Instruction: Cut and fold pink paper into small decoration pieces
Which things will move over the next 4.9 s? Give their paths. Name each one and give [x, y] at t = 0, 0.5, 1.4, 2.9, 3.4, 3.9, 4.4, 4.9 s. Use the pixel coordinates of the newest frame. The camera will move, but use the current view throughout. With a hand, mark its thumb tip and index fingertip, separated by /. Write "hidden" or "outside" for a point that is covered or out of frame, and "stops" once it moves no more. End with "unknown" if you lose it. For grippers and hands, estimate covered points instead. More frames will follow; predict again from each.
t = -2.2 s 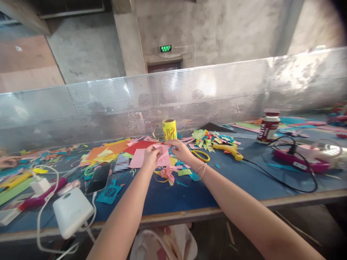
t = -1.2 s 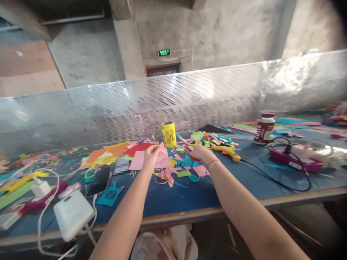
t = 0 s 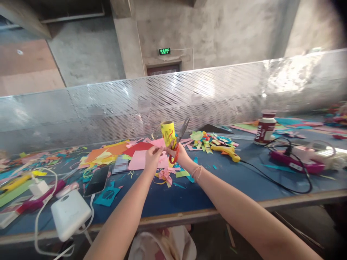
small pink paper piece: [160, 147] [144, 142] [145, 141] [147, 142] [147, 141] [150, 142] [151, 143] [155, 145]
red and yellow scissors: [178, 142] [162, 151] [162, 152] [162, 152] [163, 152] [164, 151] [165, 150] [175, 152]
left hand: [163, 147]/[161, 149] [149, 142]/[147, 144] [151, 143]/[150, 145] [151, 143]/[149, 145] [151, 143]/[150, 145] [155, 144]/[154, 146] [157, 145]/[155, 146] [158, 147]/[156, 149]
right hand: [162, 146]/[170, 147] [161, 156]/[168, 153] [159, 157]/[165, 158] [160, 155]/[164, 159] unknown

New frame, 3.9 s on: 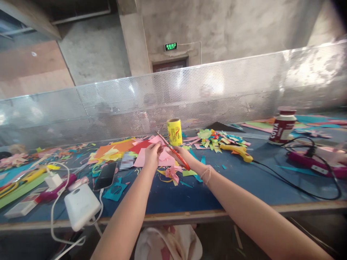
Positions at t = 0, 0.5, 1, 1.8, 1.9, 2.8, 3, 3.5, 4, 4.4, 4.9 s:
small pink paper piece: [157, 140] [158, 141] [161, 143] [169, 148] stops
red and yellow scissors: [171, 149] [172, 149] [184, 150] [201, 153] stops
left hand: [162, 142]/[160, 144] [163, 142]/[162, 144] [165, 145]/[162, 147] [170, 145]/[170, 149] [170, 145]/[169, 150] [168, 150]/[169, 146] [169, 151]/[169, 146] [170, 149]/[170, 145] [167, 147]/[166, 145] stops

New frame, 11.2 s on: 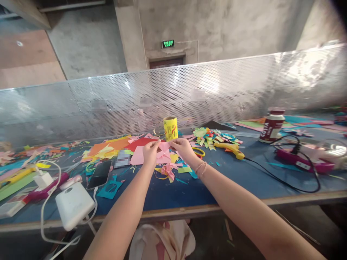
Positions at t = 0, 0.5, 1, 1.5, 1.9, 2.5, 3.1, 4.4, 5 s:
left hand: [160, 140]/[160, 143] [163, 141]/[163, 147] [162, 141]/[162, 146] [159, 140]/[159, 142] [164, 142]/[163, 145] [163, 142]/[162, 148] [170, 145]/[164, 149] [167, 146]/[169, 143] [163, 146]/[164, 145]

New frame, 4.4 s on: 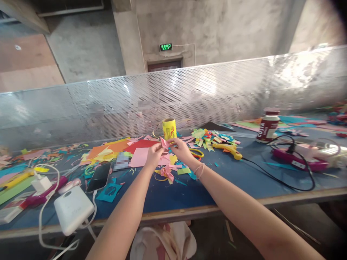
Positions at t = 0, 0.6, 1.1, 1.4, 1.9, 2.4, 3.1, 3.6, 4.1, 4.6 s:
small pink paper piece: [165, 144] [166, 143] [166, 141] [164, 140] [159, 140] [164, 144] [163, 142] [157, 142] [153, 142] [153, 142]
red and yellow scissors: [194, 152] [194, 152] [194, 152] [194, 152] [194, 152] [194, 152] [194, 152] [194, 152] [184, 152] [182, 140]
left hand: [166, 148]/[168, 145] [162, 148]/[164, 147] [163, 146]/[161, 141] [164, 145]/[164, 144] [163, 142]/[162, 142] [165, 145]/[164, 144] [162, 143]/[161, 143] [159, 143]/[155, 147] [158, 143]/[152, 145] [156, 142]/[152, 143]
right hand: [172, 147]/[167, 143] [171, 144]/[169, 143] [171, 142]/[170, 142] [169, 143]/[165, 140] [165, 149]/[158, 144] [168, 144]/[167, 144] [165, 145]/[168, 146] [176, 146]/[178, 148] [186, 154]/[190, 152] [178, 146]/[182, 145]

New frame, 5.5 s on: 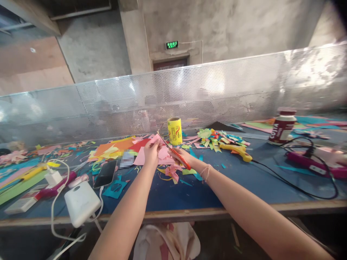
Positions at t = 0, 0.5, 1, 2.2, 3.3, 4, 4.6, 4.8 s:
red and yellow scissors: [171, 149] [171, 149] hidden [182, 145] [177, 148] stops

